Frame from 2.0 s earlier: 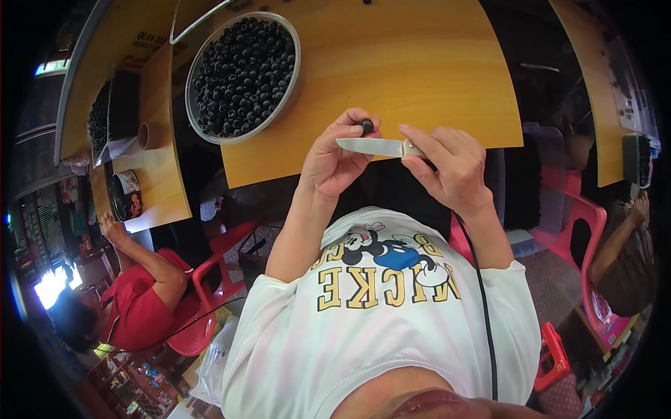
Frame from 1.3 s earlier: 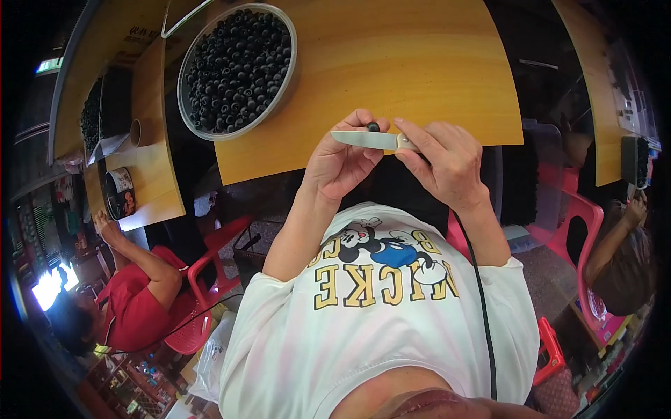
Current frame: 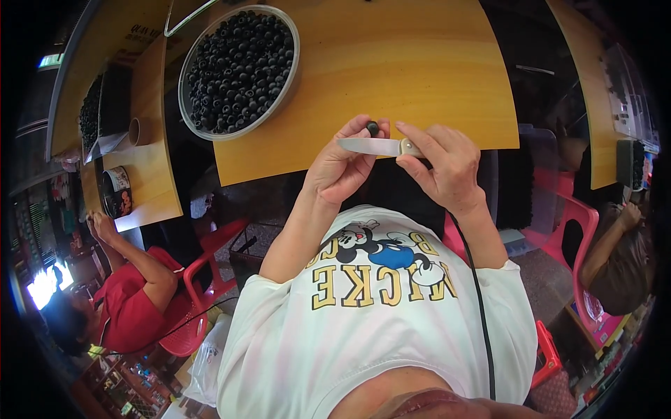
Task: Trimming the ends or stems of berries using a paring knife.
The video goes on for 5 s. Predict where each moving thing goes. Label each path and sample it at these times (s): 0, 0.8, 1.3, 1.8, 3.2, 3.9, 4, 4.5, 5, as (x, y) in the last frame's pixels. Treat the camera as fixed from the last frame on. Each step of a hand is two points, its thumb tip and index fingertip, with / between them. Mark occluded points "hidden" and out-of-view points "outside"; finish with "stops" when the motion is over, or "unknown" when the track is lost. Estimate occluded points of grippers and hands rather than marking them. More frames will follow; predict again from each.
paring knife: (380, 147) (377, 143) (418, 101) (449, 103) (391, 143) (386, 149) (384, 159) (385, 131) (383, 133)
dark berry: (372, 128) (377, 131) (376, 144) hidden hidden hidden hidden hidden hidden
left hand: (361, 135)/(364, 119) (368, 139)/(366, 126) (365, 143)/(362, 135) (286, 68)/(304, 64) (380, 124)/(390, 106) (385, 118)/(391, 111) (381, 118)/(388, 112) (370, 111)/(379, 108) (371, 117)/(379, 116)
right hand: (398, 159)/(404, 125) (396, 155)/(401, 123) (432, 116)/(437, 100) (463, 118)/(461, 108) (409, 137)/(403, 111) (409, 132)/(403, 115) (408, 135)/(402, 119) (408, 144)/(414, 121) (408, 145)/(413, 123)

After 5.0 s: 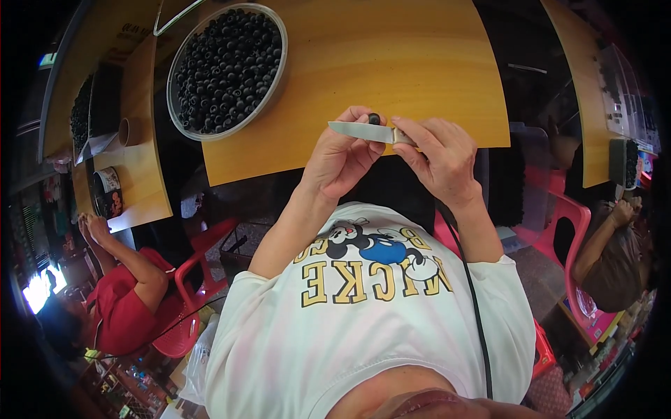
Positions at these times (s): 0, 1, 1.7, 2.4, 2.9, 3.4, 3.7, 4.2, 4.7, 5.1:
paring knife: (371, 132) (428, 94) (421, 103) (372, 132) (360, 136) (361, 135) (364, 134) (414, 84) (406, 92) (411, 96)
dark berry: (373, 118) (309, 129) hidden hidden hidden hidden hidden hidden hidden hidden
dark berry: hidden hidden hidden (361, 108) (362, 120) (364, 120) (364, 121) (349, 120) hidden hidden
left hand: (360, 115)/(367, 115) (292, 118)/(304, 116) (202, 53)/(198, 56) (341, 105)/(357, 94) (346, 115)/(358, 108) (350, 114)/(362, 109) (346, 117)/(362, 109) (330, 115)/(347, 108) (187, 72)/(193, 72) (205, 63)/(203, 67)
right hand: (396, 144)/(402, 121) (445, 110)/(444, 100) (441, 120)/(441, 110) (397, 145)/(405, 118) (388, 150)/(395, 121) (388, 147)/(392, 120) (391, 145)/(395, 120) (435, 102)/(435, 89) (428, 109)/(427, 98) (435, 112)/(433, 102)

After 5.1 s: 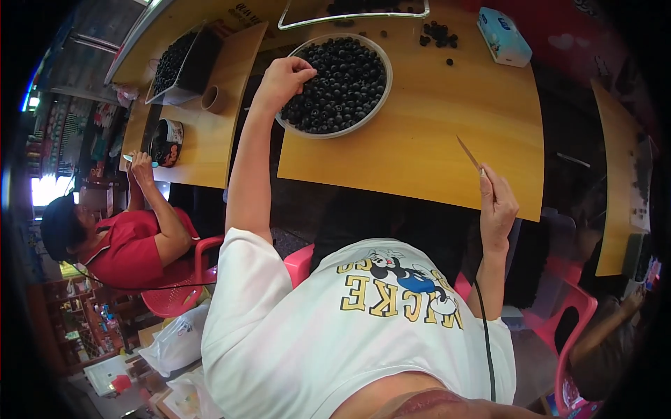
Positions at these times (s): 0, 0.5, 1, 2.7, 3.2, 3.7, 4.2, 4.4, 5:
paring knife: (472, 158) (441, 172) (439, 174) (481, 165) (470, 167) (473, 169) (468, 167) (467, 165) (435, 176)
dark berry: hidden (438, 153) (444, 168) hidden hidden hidden hidden hidden hidden
dark berry: hidden hidden hidden hidden hidden hidden hidden (420, 132) (440, 166)
left hand: (317, 71)/(313, 73) (426, 138)/(436, 147) (431, 157)/(438, 158) (314, 109)/(321, 105) outside (314, 77)/(309, 71) (344, 82)/(350, 70) (407, 131)/(415, 121) (431, 158)/(438, 161)
right hand: (487, 176)/(487, 168) (457, 190)/(466, 171) (454, 191)/(466, 171) (492, 184)/(493, 174) (484, 185)/(485, 177) (485, 185)/(486, 177) (483, 184)/(485, 174) (481, 183)/(486, 171) (452, 193)/(461, 172)

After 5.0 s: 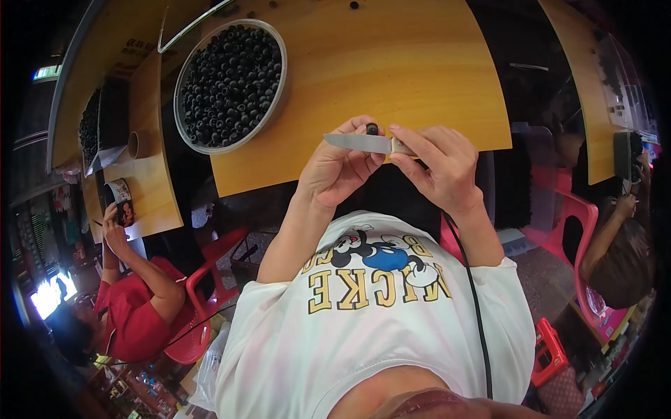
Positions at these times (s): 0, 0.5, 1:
paring knife: (368, 144) (372, 148) (429, 97)
dark berry: (371, 129) (370, 135) (338, 148)
left hand: (357, 125)/(368, 123) (356, 133)/(363, 122) (322, 145)/(339, 133)
right hand: (395, 155)/(398, 129) (402, 153)/(403, 131) (447, 114)/(445, 102)

